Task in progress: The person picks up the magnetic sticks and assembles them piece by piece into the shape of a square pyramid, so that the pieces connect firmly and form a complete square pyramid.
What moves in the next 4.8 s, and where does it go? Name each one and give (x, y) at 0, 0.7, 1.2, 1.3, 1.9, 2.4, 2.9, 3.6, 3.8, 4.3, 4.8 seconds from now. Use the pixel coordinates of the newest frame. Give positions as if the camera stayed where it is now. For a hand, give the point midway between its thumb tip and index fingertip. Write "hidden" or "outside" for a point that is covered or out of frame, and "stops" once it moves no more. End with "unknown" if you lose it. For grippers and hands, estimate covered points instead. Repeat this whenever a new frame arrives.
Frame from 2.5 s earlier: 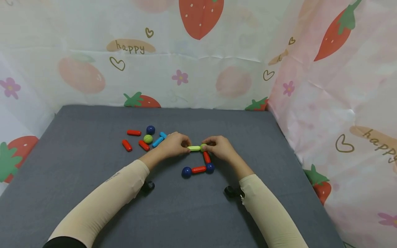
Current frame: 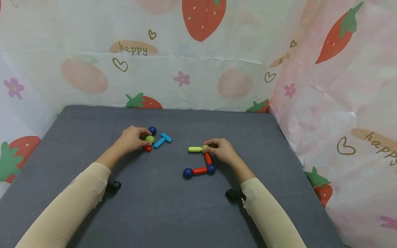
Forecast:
lime green magnetic ball: (150, 140) (153, 135) (167, 137) (170, 138) (184, 148) stops
left hand: (152, 137) (156, 134) (168, 136) (171, 137) (185, 146) (185, 147) (185, 146) (181, 146) (176, 144) (159, 143) (142, 143)

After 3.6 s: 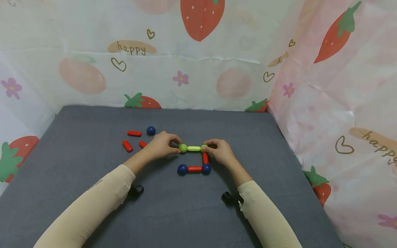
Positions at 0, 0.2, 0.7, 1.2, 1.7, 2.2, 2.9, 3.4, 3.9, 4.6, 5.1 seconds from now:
red magnetic stick: (127, 146) (127, 146) (127, 146) (127, 146) (127, 146) (127, 147) (133, 142) (144, 140) (157, 146) (171, 153) (175, 155)
left hand: (180, 145) (175, 144) (158, 143) (140, 142) (134, 143) (132, 145) (136, 143) (146, 141) (158, 146) (172, 151) (176, 153)

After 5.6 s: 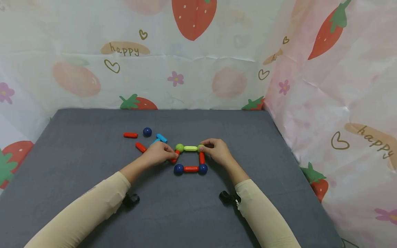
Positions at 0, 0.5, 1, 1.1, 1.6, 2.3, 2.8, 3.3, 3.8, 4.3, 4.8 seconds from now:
left hand: (176, 155) (178, 156) (178, 156) (178, 156) (179, 156) (177, 156) (176, 158) (175, 161) (166, 157) (153, 148) (145, 146)

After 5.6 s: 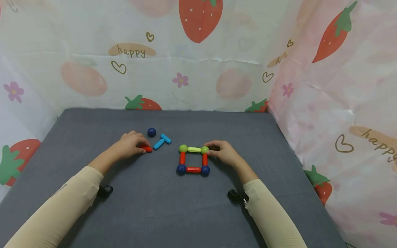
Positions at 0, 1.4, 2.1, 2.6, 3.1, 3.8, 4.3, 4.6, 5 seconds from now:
red magnetic stick: (146, 148) (179, 156) (181, 161) stops
left hand: (150, 148) (180, 156) (181, 160) (183, 160) (181, 156) (184, 146) stops
right hand: (202, 147) (202, 147) (202, 147) (202, 147) (202, 147) (202, 147) (202, 147) (207, 149) (206, 162)

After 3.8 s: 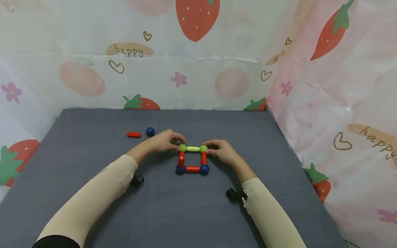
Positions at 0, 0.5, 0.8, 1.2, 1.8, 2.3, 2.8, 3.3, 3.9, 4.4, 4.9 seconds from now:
lime green magnetic stick: (193, 149) (193, 149) (193, 149) (193, 149) (192, 149) (186, 149) (183, 152) (183, 156) stops
lime green magnetic ball: (182, 148) (182, 148) (182, 148) (182, 148) (181, 149) (177, 155) (179, 161) (183, 166) stops
red magnetic stick: (182, 154) (182, 154) (182, 154) (182, 154) (181, 155) (183, 163) (190, 166) (195, 167) stops
red magnetic stick: (181, 162) (181, 162) (181, 162) (181, 162) (181, 163) (192, 166) (203, 163) (207, 162) stops
left hand: (182, 145) (182, 146) (182, 146) (182, 146) (182, 147) (177, 153) (178, 159) (180, 164) (167, 154) (145, 139) (138, 133)
right hand: (201, 146) (201, 146) (206, 148) (205, 161) (202, 165) (205, 156) (204, 147) (201, 144) stops

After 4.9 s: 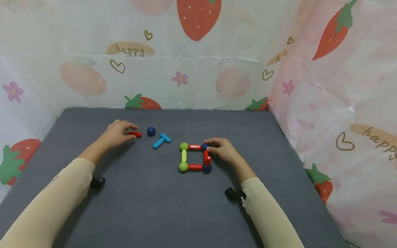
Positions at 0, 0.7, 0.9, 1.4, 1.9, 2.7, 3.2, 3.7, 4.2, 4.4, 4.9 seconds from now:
red magnetic stick: (135, 134) (136, 134) (137, 133) (144, 128) (160, 139) (183, 156) (184, 160) stops
left hand: (139, 132) (142, 134) (142, 132) (148, 129) (162, 138) (183, 154) (184, 157) (183, 152) (185, 143) stops

